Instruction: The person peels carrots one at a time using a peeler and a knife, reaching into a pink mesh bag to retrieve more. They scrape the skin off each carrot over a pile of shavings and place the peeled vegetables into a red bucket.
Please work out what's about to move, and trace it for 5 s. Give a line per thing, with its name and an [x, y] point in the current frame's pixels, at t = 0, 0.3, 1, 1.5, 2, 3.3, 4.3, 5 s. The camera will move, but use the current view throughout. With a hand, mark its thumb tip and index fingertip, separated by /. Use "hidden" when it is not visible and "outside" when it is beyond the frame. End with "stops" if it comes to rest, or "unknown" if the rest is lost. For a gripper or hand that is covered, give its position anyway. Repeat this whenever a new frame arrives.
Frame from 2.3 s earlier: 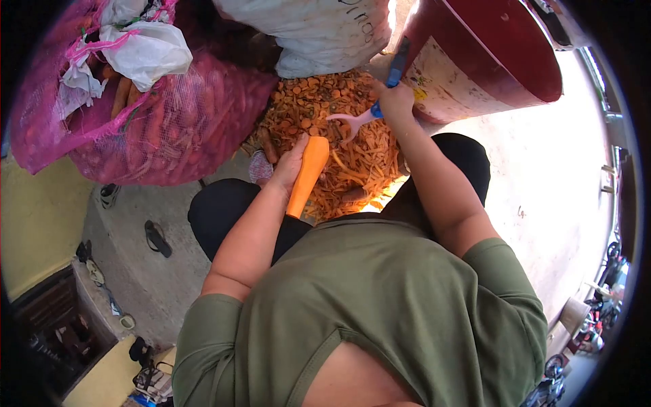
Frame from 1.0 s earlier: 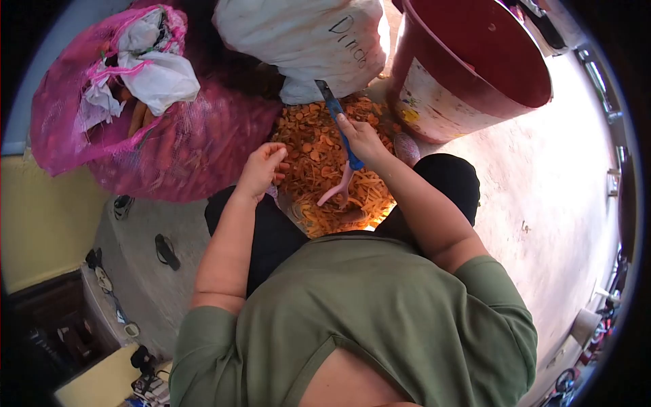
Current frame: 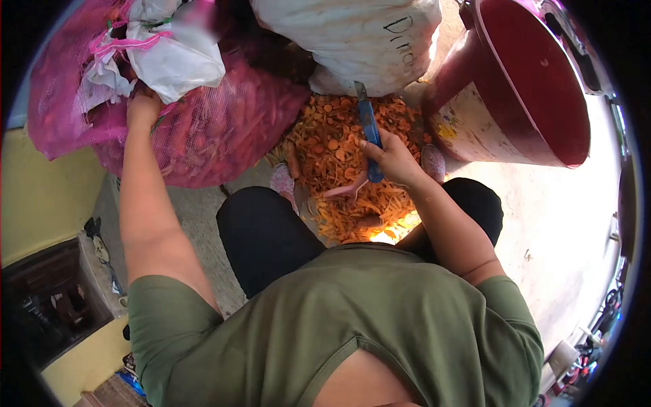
slender carrot: hidden [113, 87] [308, 168] [332, 216] [347, 207] [324, 197] [325, 206] [328, 211]
blue knife and pink peeler: [372, 148] [378, 137] [392, 179] [391, 199] [415, 175] [379, 166] [355, 187] [397, 144]
left hand: [151, 92]/[143, 92] [126, 87]/[111, 97] [306, 157]/[298, 137] [306, 207]/[326, 191] [338, 199]/[353, 203] [325, 192]/[333, 187] [315, 198]/[331, 198] [320, 204]/[334, 207]
right hand: [359, 141]/[364, 145] [368, 129]/[371, 135] [366, 177]/[380, 170] [374, 211]/[372, 188] [395, 164]/[405, 161] [367, 168]/[381, 166] [344, 188]/[356, 182] [385, 145]/[395, 145]

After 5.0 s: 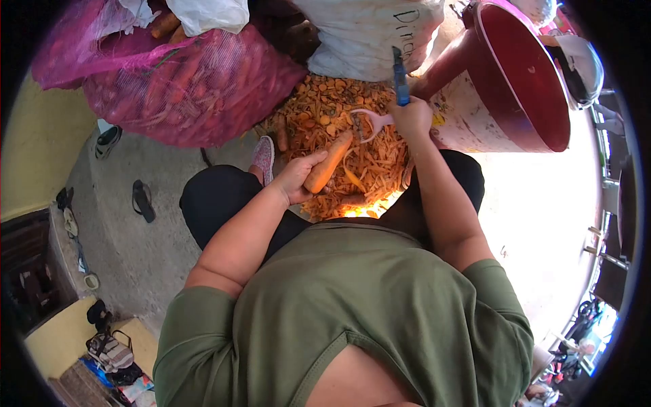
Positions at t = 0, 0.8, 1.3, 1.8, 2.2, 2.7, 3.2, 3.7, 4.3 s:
slender carrot: [329, 163] [326, 170] [323, 169] [325, 171] [322, 173] [323, 171] [318, 173] [319, 176] [322, 172]
blue knife and pink peeler: [399, 107] [396, 108] [385, 114] [394, 110] [378, 117] [395, 110] [367, 129] [350, 139] [399, 108]
right hand: [388, 107]/[396, 109] [385, 104]/[393, 110] [372, 108]/[386, 118] [378, 101]/[392, 113] [366, 110]/[378, 120] [384, 102]/[393, 113] [354, 123]/[365, 125] [338, 135]/[350, 138] [383, 105]/[392, 112]

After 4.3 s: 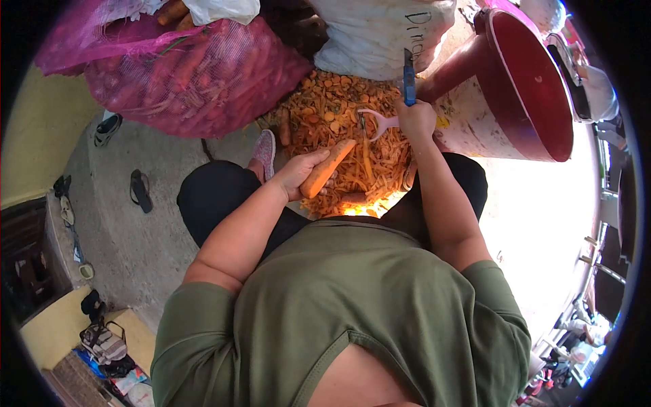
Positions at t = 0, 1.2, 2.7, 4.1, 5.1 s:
blue knife and pink peeler: [407, 109] [392, 115] [401, 113] [381, 119] [362, 134]
right hand: [392, 105]/[399, 113] [377, 110]/[385, 117] [392, 104]/[400, 115] [370, 113]/[377, 120] [349, 129]/[360, 135]

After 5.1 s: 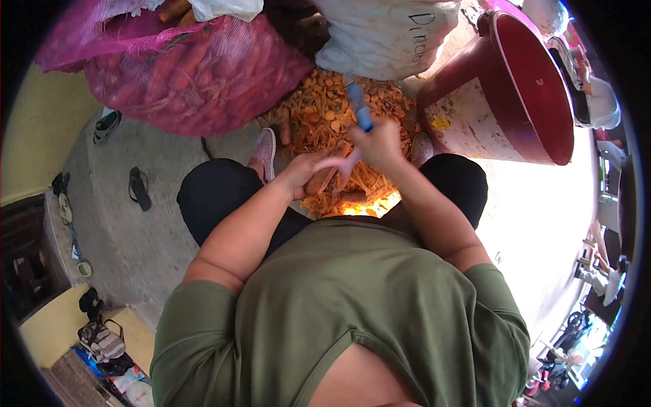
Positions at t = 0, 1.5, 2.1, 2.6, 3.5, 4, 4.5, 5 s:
slender carrot: [324, 172] [328, 171] [327, 166] [328, 159] [329, 170] [328, 174] [315, 157] [318, 155]
blue knife and pink peeler: [364, 134] [386, 117] [388, 115] [363, 137] [401, 112] [387, 118] [368, 155] [367, 153]
left hand: [327, 149]/[339, 156] [330, 152]/[341, 160] [327, 150]/[338, 159] [327, 147]/[337, 154] [330, 155]/[338, 157] [334, 157]/[339, 153] [329, 148]/[328, 144] [330, 150]/[327, 150]
right hand: [351, 129]/[362, 135] [375, 111]/[382, 119] [376, 109]/[383, 120] [350, 130]/[363, 136] [391, 105]/[399, 115] [379, 108]/[390, 119] [358, 157]/[372, 154] [370, 156]/[373, 152]

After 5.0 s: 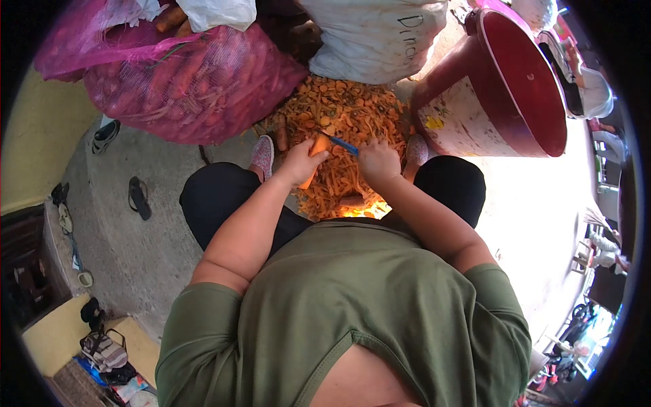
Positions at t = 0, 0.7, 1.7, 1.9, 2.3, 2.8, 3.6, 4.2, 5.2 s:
slender carrot: [314, 158] [315, 123] [320, 135] [322, 136] [329, 150] [324, 155] [330, 167] stops
blue knife and pink peeler: [362, 155] [365, 151] [367, 145] [367, 144] [373, 145] [386, 127] [393, 112] [410, 110] [378, 122]
left hand: [326, 152]/[323, 153] [303, 122]/[299, 120] [328, 141]/[318, 133] [329, 142]/[324, 132] [338, 151]/[344, 139] [322, 127]/[334, 130] [333, 139]/[343, 143] [336, 141]/[345, 152] [333, 137]/[342, 149]
right hand: [365, 157]/[368, 153] [352, 153]/[364, 154] [372, 155]/[351, 126] [373, 153]/[351, 125] [374, 148]/[359, 125] [377, 122]/[383, 112] [383, 105]/[386, 102] [397, 101]/[404, 101] [369, 115]/[375, 118]

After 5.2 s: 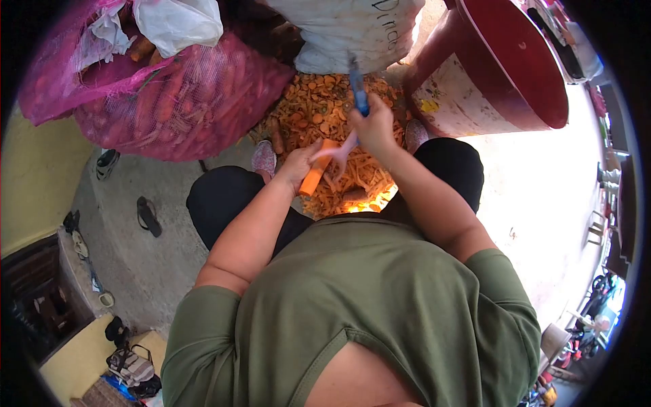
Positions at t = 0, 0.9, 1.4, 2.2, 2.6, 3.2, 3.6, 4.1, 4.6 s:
slender carrot: [318, 168] [554, 19] hidden hidden hidden hidden hidden hidden hidden
thick rough carrot: hidden hidden hidden [212, 79] [297, 147] [324, 162] [322, 168] [323, 175] [323, 166]
blue knife and pink peeler: [362, 116] [374, 133] [349, 144] [368, 112] [394, 108] [366, 115] [362, 116] [363, 117] [392, 95]
left hand: [318, 138]/[330, 149] [546, 19]/[535, 24] [156, 48]/[144, 48] [188, 81]/[193, 81] [276, 124]/[297, 127] [318, 146]/[333, 153] [319, 151]/[332, 156] [320, 151]/[334, 160] [314, 147]/[330, 153]
right hand: [352, 110]/[359, 112] [371, 132]/[371, 125] [350, 145]/[349, 140] [362, 114]/[371, 109] [376, 99]/[383, 104] [356, 108]/[361, 111] [350, 105]/[358, 110] [351, 105]/[360, 110] [375, 84]/[382, 90]

